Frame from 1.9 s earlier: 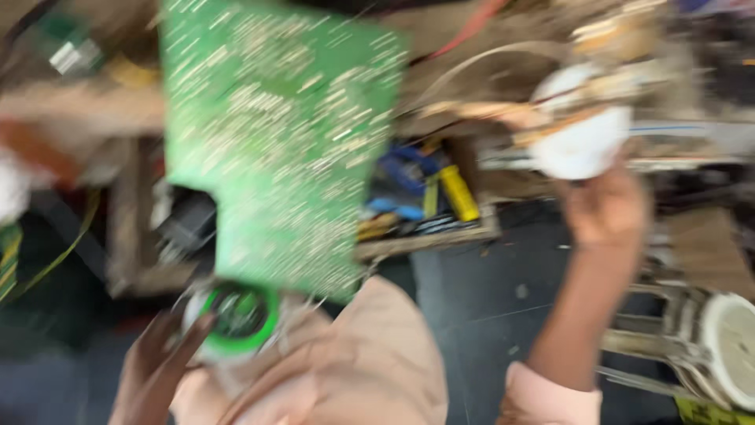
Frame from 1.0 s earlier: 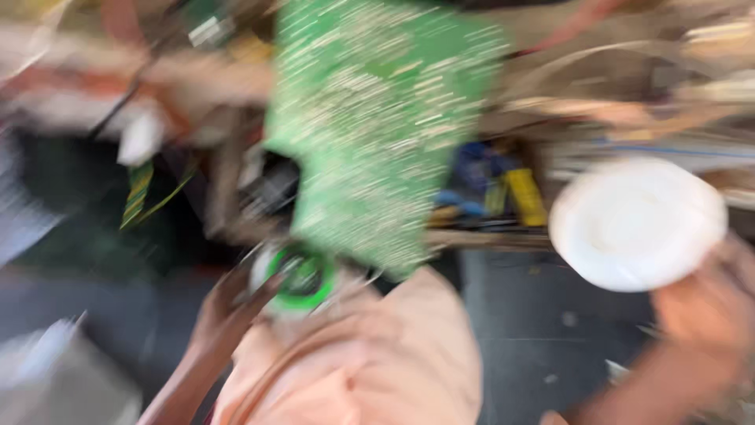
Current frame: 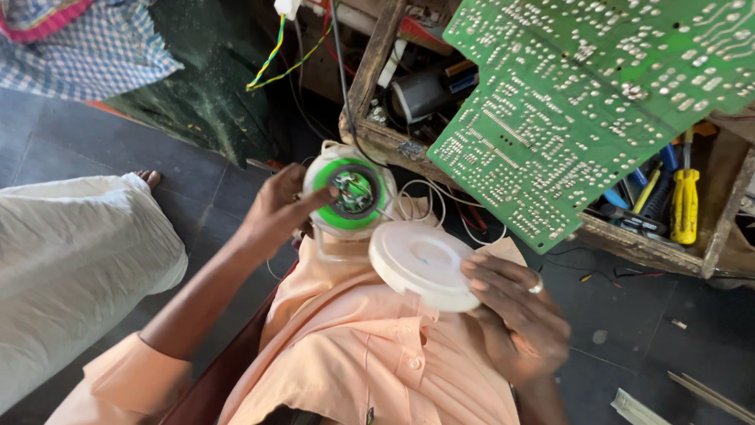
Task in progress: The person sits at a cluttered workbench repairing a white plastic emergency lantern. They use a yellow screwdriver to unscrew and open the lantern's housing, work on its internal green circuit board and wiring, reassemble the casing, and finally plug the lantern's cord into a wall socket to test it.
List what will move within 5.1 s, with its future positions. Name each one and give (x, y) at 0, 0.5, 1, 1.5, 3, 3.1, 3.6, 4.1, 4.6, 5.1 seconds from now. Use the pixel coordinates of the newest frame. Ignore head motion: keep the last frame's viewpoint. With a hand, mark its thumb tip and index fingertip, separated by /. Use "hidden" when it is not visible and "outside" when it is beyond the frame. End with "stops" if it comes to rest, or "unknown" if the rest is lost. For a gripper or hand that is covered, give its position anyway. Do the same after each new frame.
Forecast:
white lantern body with green ring: (348, 197) (321, 195) (320, 193) (308, 169) (303, 224) (301, 225) (299, 227) (285, 227) (292, 230) (285, 229)
round white plastic cover: (427, 266) (414, 236) (422, 229) (321, 228) (310, 219) (309, 218) (304, 206) (308, 201) stops
left hand: (335, 191)/(328, 183) (298, 190)/(297, 191) (300, 187)/(297, 188) (300, 178)/(307, 167) (280, 216)/(288, 191) (276, 215)/(284, 186) (239, 179)/(283, 184) (243, 187)/(274, 171) (247, 193)/(274, 173) (241, 195)/(270, 171)
right hand: (465, 294)/(475, 276) (466, 251)/(449, 229) (421, 268)/(433, 213) (352, 282)/(311, 192) (328, 274)/(330, 172) (329, 272)/(329, 169) (319, 260)/(321, 160) (320, 258)/(316, 158) (320, 255)/(318, 163) (321, 259)/(320, 167)

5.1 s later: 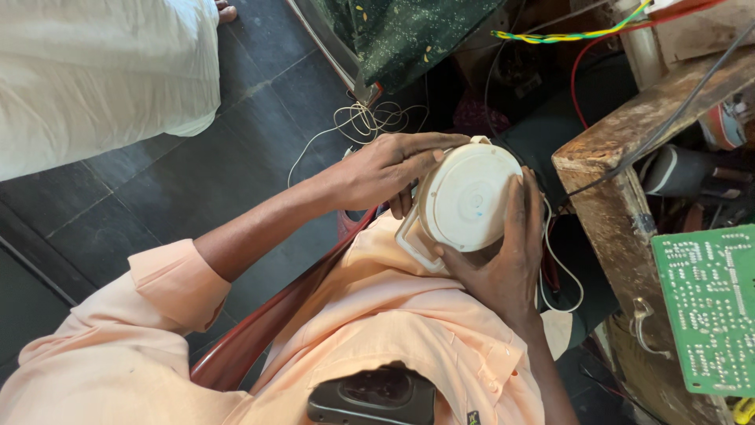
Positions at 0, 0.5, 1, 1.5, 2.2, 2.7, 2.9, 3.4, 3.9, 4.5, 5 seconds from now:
white lantern body with green ring: (446, 210) (450, 214) (446, 214) (446, 216) (462, 220) (473, 220) (473, 219) (452, 213) (452, 215) (463, 219) (462, 218)
round white plastic cover: (474, 197) (466, 201) (459, 199) (456, 200) (474, 208) (478, 210) (477, 208) (461, 200) (466, 205) stops
left hand: (436, 152)/(465, 142) (456, 177)/(466, 142) (446, 181)/(450, 151) (448, 197)/(452, 154) (456, 210)/(457, 150) (464, 213)/(475, 153) (464, 212)/(477, 150) (448, 197)/(455, 152) (445, 203)/(450, 152) (454, 214)/(457, 151) (460, 217)/(461, 159)
right hand: (437, 248)/(519, 175) (429, 255)/(510, 179) (488, 264)/(499, 248) (493, 266)/(502, 257) (452, 264)/(527, 196) (443, 269)/(527, 202) (442, 268)/(524, 203) (467, 264)/(530, 206) (463, 264)/(523, 205) stops

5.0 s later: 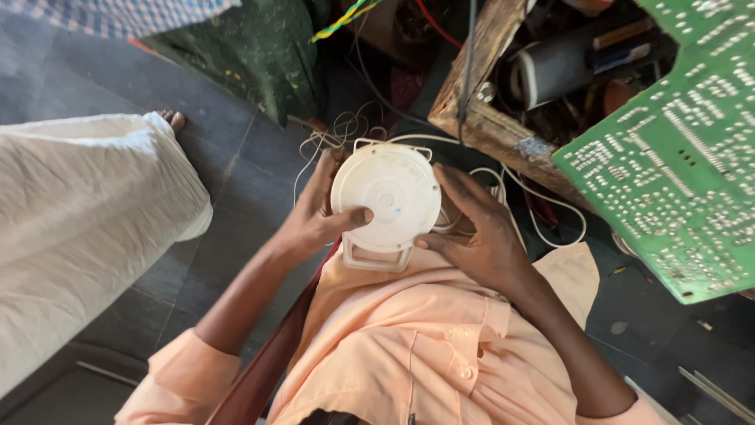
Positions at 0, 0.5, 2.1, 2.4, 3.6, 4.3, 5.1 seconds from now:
white lantern body with green ring: (383, 210) (385, 213) (414, 207) (418, 210) (412, 206) stops
round white plastic cover: (386, 197) (385, 202) (422, 196) (425, 196) (417, 194) stops
left hand: (372, 214)/(360, 154) (377, 218)/(368, 154) (417, 207)/(416, 146) (423, 206)/(422, 141) (415, 204)/(410, 141) stops

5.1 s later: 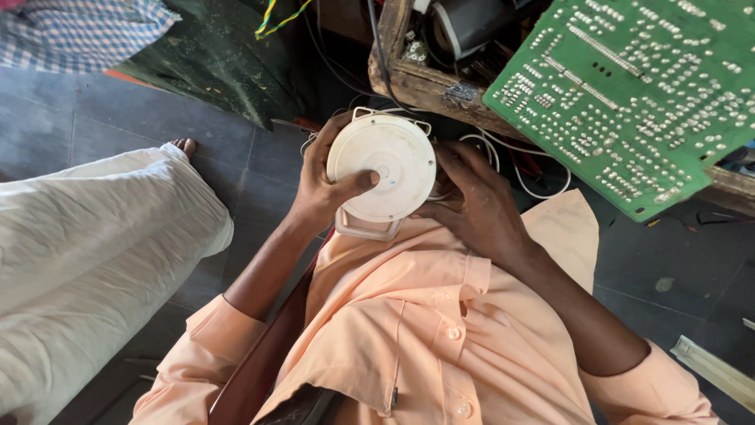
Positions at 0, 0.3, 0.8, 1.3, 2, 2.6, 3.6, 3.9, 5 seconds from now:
white lantern body with green ring: (376, 181) (376, 181) (378, 180) (380, 178) (379, 177) (381, 177) stops
round white plastic cover: (381, 166) (381, 166) (382, 165) (383, 163) (383, 161) (385, 160) (392, 156) stops
yellow screwdriver: hidden hidden hidden hidden hidden hidden hidden (724, 368) (481, 222)
left hand: (378, 179)/(367, 118) (373, 174)/(366, 116) (373, 169)/(363, 120) (374, 166)/(364, 116) (375, 164)/(365, 116) (373, 164)/(365, 118) (382, 161)/(371, 114) stops
right hand: (416, 212)/(433, 141) (419, 211)/(431, 141) (428, 205)/(441, 144) (424, 216)/(413, 207) (410, 216)/(398, 205) (409, 219)/(404, 206) outside outside (478, 237)/(511, 204)

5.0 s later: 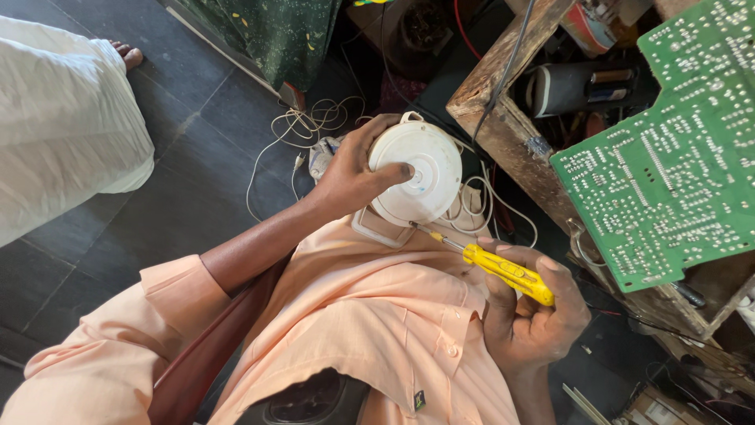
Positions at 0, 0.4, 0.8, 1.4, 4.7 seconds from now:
white lantern body with green ring: (403, 187) (402, 188) (403, 187) (403, 188) (417, 193)
round white plastic cover: (415, 172) (415, 173) (414, 173) (415, 174) (424, 185)
yellow screwdriver: (495, 264) (483, 261) (482, 266) (475, 270) hidden
left hand: (407, 173)/(409, 125) (407, 173)/(409, 124) (406, 173)/(410, 123) (408, 173)/(408, 122) (423, 189)/(430, 133)
right hand: (495, 277)/(548, 259) (472, 271)/(523, 251) (458, 266)/(526, 241) (446, 271)/(518, 235) (689, 313)/(701, 303)

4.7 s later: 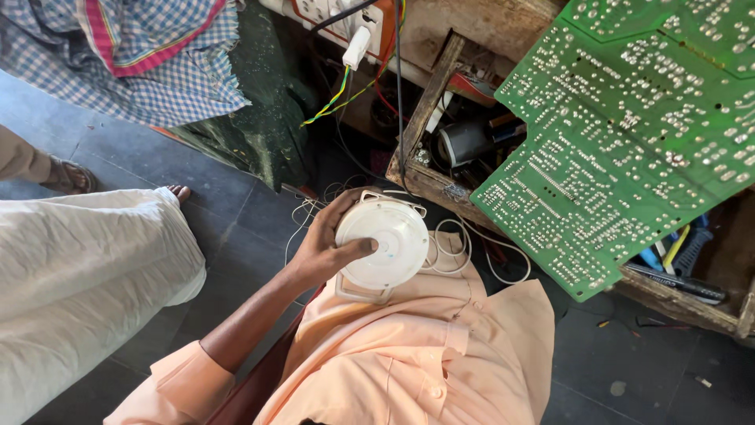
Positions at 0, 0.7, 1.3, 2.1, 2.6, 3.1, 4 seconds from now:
yellow screwdriver: hidden (425, 237) (419, 225) (427, 221) (468, 289) (448, 281) (432, 286)
left hand: (378, 247)/(378, 198) (380, 251)/(372, 205) (378, 252)/(377, 207) (377, 259)/(374, 206) (378, 239)/(367, 206) (379, 227)/(365, 218) (383, 232)/(370, 214)
right hand: (679, 309)/(686, 297) (401, 235)/(402, 229) (395, 226)/(395, 223) (391, 226)/(398, 214) (493, 286)/(469, 246) (470, 301)/(469, 303) (430, 308)/(456, 274)

